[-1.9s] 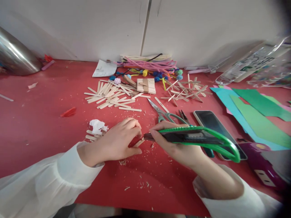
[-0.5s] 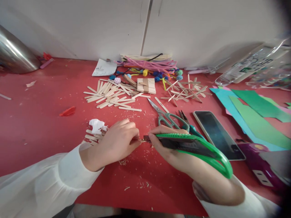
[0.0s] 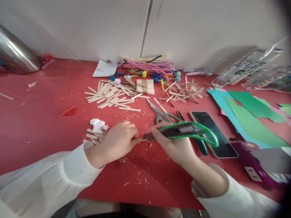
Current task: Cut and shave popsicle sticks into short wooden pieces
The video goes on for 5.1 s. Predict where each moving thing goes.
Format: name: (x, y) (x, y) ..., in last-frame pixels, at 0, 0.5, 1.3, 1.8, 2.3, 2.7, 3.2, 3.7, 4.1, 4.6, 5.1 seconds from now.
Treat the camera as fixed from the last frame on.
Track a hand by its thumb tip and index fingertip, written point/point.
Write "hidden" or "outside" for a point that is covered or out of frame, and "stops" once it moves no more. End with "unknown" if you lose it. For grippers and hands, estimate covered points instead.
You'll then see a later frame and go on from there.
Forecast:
green utility knife: (181, 131) (188, 134) (188, 140) (185, 147) (177, 145) (187, 147) (181, 146) (181, 150) (180, 146) (175, 133) (176, 165)
notched wooden popsicle stick: (141, 140) (142, 142) (143, 146) stops
left hand: (140, 138)/(134, 142) (138, 139)/(135, 144) (146, 154)/(139, 138) (146, 155)/(137, 142) (145, 154)/(136, 143) (146, 155)/(137, 143) (145, 156)/(136, 143) (146, 155)/(136, 144) (146, 155)/(137, 143) (146, 156)/(136, 143) (146, 152)/(136, 144)
right hand: (153, 130)/(154, 135) (155, 128)/(154, 133) (153, 134)/(153, 140) (151, 137)/(150, 146) (147, 135)/(148, 143) (151, 136)/(151, 141) (148, 136)/(148, 144) (150, 136)/(147, 146) (148, 135)/(147, 144) (148, 132)/(148, 138) (147, 146)/(143, 151)

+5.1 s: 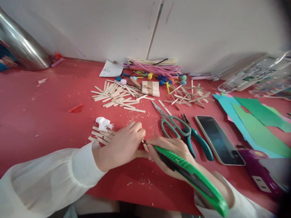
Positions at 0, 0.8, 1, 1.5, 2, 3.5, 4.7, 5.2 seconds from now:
green utility knife: (182, 167) (187, 145) (186, 146) (179, 145) (184, 170) (188, 161) (184, 142) (191, 142)
notched wooden popsicle stick: (145, 147) (145, 147) (146, 147) (146, 147) (145, 147) (145, 146) (143, 139) (143, 141)
left hand: (150, 152)/(140, 144) (149, 156)/(141, 143) (149, 156)/(141, 142) (152, 152)/(141, 143) (149, 153)/(140, 144) (142, 142)/(140, 138) (140, 143)/(137, 146) (146, 153)/(148, 130)
right hand: (152, 146)/(148, 151) (153, 136)/(153, 143) (152, 136)/(153, 143) (152, 135)/(154, 146) (152, 151)/(149, 155) (157, 154)/(149, 155) (154, 134)/(151, 137) (157, 133)/(155, 137)

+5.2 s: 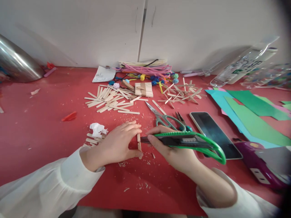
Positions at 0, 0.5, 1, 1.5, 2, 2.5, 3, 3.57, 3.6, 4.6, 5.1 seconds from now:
green utility knife: (183, 141) (182, 147) (182, 149) (182, 146) (183, 145) (180, 148) (179, 135) (187, 147) (187, 147) (177, 135) (180, 131)
left hand: (143, 156)/(143, 132) (144, 156)/(143, 133) (144, 157)/(146, 130) (145, 159)/(145, 121) (142, 157)/(145, 123) (141, 157)/(146, 123) (142, 159)/(147, 124) (143, 159)/(146, 124) (143, 159)/(146, 123) (141, 159)/(145, 123) (144, 162)/(145, 123)
right hand: (150, 135)/(148, 140) (150, 138)/(147, 142) (151, 138)/(146, 142) (149, 140)/(145, 143) (149, 139)/(144, 142) (149, 142)/(144, 148) (150, 132)/(151, 137) (151, 138)/(149, 142) (151, 139)/(148, 142) (148, 132)/(151, 137) (151, 129)/(154, 133)

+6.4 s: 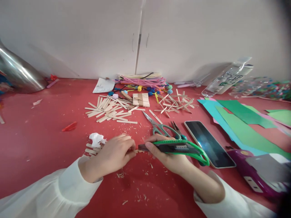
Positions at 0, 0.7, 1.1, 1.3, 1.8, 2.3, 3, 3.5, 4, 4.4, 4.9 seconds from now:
green utility knife: (174, 148) (175, 153) (173, 151) (170, 142) (176, 159) (174, 161) (180, 154) (180, 154) (180, 154) (179, 159) (177, 162)
notched wooden popsicle stick: (138, 151) (141, 156) (141, 157) (141, 157) (140, 157) (140, 157) (140, 157) (141, 155) (134, 153) (135, 158) (135, 159)
left hand: (134, 151)/(133, 154) (133, 149)/(135, 154) (132, 148)/(136, 154) (131, 148)/(135, 154) (131, 148)/(136, 154) (134, 149)/(135, 153) (132, 148)/(139, 143) (148, 168)/(137, 147) (138, 162)/(147, 149) (133, 166)/(147, 145) (129, 163)/(147, 148)
right hand: (146, 144)/(146, 148) (146, 150)/(144, 154) (144, 146)/(146, 154) (145, 140)/(148, 148) (146, 150)/(143, 155) (145, 155)/(141, 157) (147, 148)/(144, 152) unknown

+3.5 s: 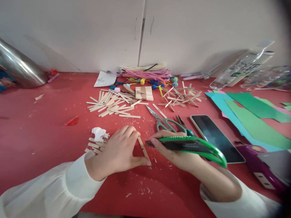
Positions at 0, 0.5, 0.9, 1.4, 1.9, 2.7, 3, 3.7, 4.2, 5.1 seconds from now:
green utility knife: (186, 149) (186, 149) (185, 153) (183, 157) (177, 144) (176, 171) (215, 156) (216, 191) (185, 186) (177, 175)
notched wooden popsicle stick: (144, 150) (137, 147) (138, 153) (138, 153) (137, 153) (136, 154) (139, 151) (141, 152) (149, 144) (150, 145)
left hand: (151, 162)/(139, 141) (141, 156)/(150, 143) (136, 160)/(150, 139) (132, 157)/(151, 142) (133, 159)/(149, 145) (134, 157)/(150, 143) (140, 162)/(147, 142) (134, 149)/(130, 152) (140, 142)/(138, 145) (139, 141)/(138, 145)

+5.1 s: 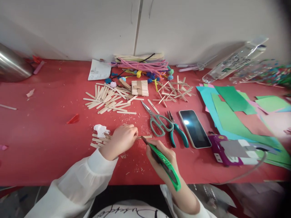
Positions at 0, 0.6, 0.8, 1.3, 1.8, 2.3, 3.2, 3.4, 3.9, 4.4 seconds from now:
green utility knife: (162, 160) (160, 167) (162, 166) (161, 169) (163, 167) (164, 163) (171, 166) (171, 162) (170, 159) (165, 167)
right hand: (149, 148)/(146, 144) (150, 154)/(148, 149) (152, 154)/(149, 149) (152, 156)/(150, 151) (152, 154)/(150, 149) (150, 150)/(149, 147) (157, 151)/(157, 148) (157, 147)/(156, 145) (155, 145)/(153, 142) (151, 151)/(148, 148)

